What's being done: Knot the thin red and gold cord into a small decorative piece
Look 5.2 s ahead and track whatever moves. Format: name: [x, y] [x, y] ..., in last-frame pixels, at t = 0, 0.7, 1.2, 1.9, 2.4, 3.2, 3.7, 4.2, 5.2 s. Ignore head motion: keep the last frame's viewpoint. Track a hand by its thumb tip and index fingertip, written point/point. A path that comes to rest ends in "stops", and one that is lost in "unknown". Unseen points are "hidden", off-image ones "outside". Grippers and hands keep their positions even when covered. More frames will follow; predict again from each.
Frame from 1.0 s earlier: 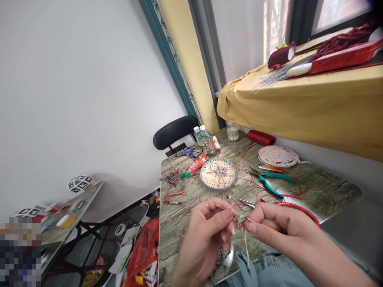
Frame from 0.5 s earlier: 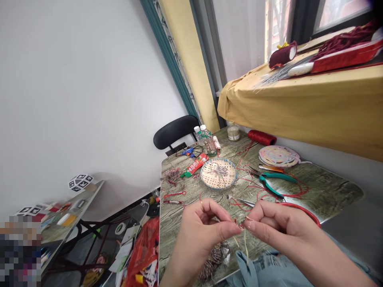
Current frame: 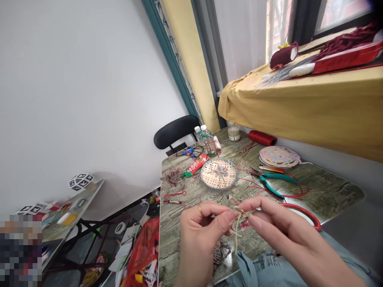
thin red and gold braided cord: [239, 218] [239, 213] [240, 217] [243, 219] [240, 208] [238, 207] [239, 226] [247, 235] [250, 228]
left hand: [235, 210]/[236, 219] [231, 200]/[231, 217] [233, 205]/[232, 217] [245, 208]/[246, 211] [233, 201]/[238, 210] [229, 208]/[238, 226] [238, 222]/[236, 231] [247, 229]/[243, 249] [252, 219]/[244, 228]
right hand: [244, 213]/[237, 216] [252, 216]/[263, 247] [246, 212]/[265, 237] [232, 225]/[221, 203] [247, 213]/[241, 213] [246, 206]/[240, 218] [242, 220]/[242, 239] [243, 222]/[253, 235] [243, 215]/[258, 236]

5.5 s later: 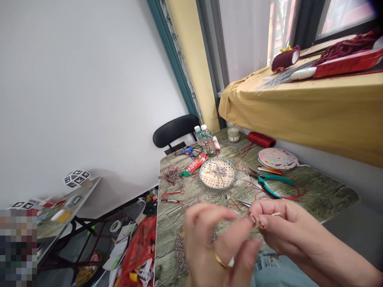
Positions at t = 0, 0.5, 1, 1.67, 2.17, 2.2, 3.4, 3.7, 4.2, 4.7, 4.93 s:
thin red and gold braided cord: [256, 222] [246, 213] [246, 221] [252, 226] [258, 222] [256, 222] [253, 223] [250, 231] [248, 230] [251, 236] [248, 232]
left hand: [242, 228]/[251, 220] [253, 216]/[255, 221] [248, 208]/[244, 225] [241, 218]/[233, 221] [261, 230]/[250, 211] [264, 235]/[254, 212] [254, 226]/[262, 226] [243, 221]/[245, 225] [246, 226]/[250, 224] [257, 234]/[253, 233] [249, 228]/[246, 229]
right hand: [245, 213]/[257, 230] [260, 219]/[246, 220] [247, 214]/[249, 234] [253, 213]/[263, 233] [252, 211]/[260, 230] [252, 210]/[260, 229] [239, 215]/[223, 204] [247, 214]/[227, 201] [237, 234]/[241, 231] [244, 236]/[257, 239] [251, 211]/[243, 205]

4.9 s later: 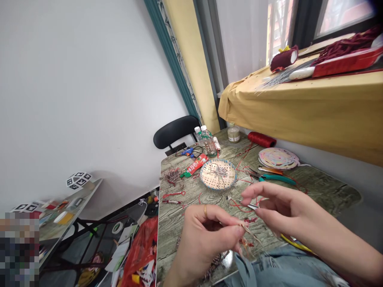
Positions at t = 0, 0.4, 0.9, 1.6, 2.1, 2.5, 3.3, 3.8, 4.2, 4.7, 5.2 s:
thin red and gold braided cord: [246, 233] [242, 229] [243, 237] [246, 239] [250, 240] [246, 244] [246, 241] [246, 242] [245, 231] [249, 228] [239, 216]
left hand: [247, 229]/[244, 229] [244, 228]/[240, 229] [238, 232]/[240, 231] [241, 241]/[247, 244] [248, 248]/[253, 253] [240, 239]/[242, 243] [250, 237]/[248, 250] [249, 240]/[248, 250] [237, 225]/[243, 232] [243, 232]/[251, 250] [232, 208]/[234, 215]
right hand: [249, 211]/[242, 205] [244, 218]/[244, 226] [270, 198]/[252, 188] [243, 234]/[253, 248] [242, 236]/[258, 251] [273, 251]/[225, 238] [252, 242]/[262, 250] [246, 238]/[268, 257] [261, 252]/[274, 264] [253, 213]/[270, 225] [258, 225]/[258, 253]

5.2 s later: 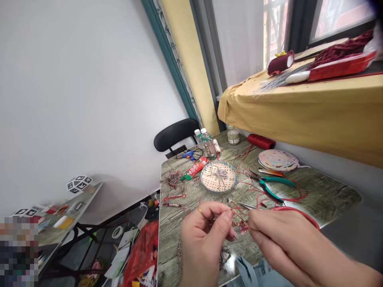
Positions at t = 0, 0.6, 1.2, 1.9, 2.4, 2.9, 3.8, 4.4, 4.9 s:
thin red and gold braided cord: [239, 218] [245, 225] [248, 230] [249, 237] [249, 236] [249, 235] [242, 233] [247, 233] [243, 227]
left hand: [232, 210]/[234, 217] [243, 219]/[240, 217] [251, 224]/[244, 224] [243, 233]/[241, 231] unknown
right hand: [258, 227]/[259, 254] [242, 229]/[248, 263] [240, 227]/[268, 260] [247, 218]/[255, 252] [250, 241]/[251, 233] [247, 209]/[241, 202] [250, 205]/[237, 209] [244, 222]/[255, 236] [263, 238]/[243, 239]

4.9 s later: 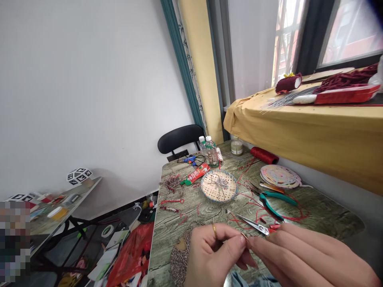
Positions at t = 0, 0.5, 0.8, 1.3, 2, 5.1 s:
thin red and gold braided cord: [245, 238] [249, 237] [249, 238] [248, 238] [255, 253] [247, 240]
left hand: [249, 232]/[248, 248] [256, 235]/[251, 241] [254, 234]/[246, 237] [247, 240]/[250, 240] [259, 250]/[249, 250] [242, 240]/[246, 226]
right hand: [264, 251]/[245, 250] [259, 245]/[251, 232] [252, 239]/[253, 259] [239, 243]/[241, 244] [249, 256]/[251, 256] [251, 238]/[251, 257]

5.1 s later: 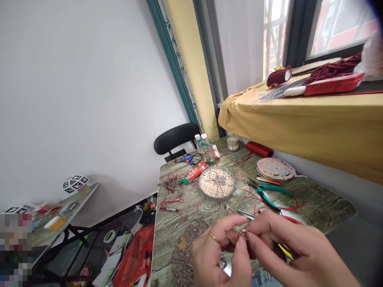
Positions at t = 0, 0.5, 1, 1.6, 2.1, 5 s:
thin red and gold braided cord: [242, 234] [246, 238] [249, 242] [246, 236] [243, 237] [248, 239]
left hand: [238, 235]/[241, 221] [252, 227]/[242, 232] [253, 235]/[246, 235] [248, 232]/[245, 236] [248, 232]/[242, 235] unknown
right hand: [246, 233]/[246, 251] [249, 244]/[238, 248] [243, 238]/[239, 248] [243, 230]/[249, 233] [242, 231]/[239, 238] [238, 235]/[248, 246]

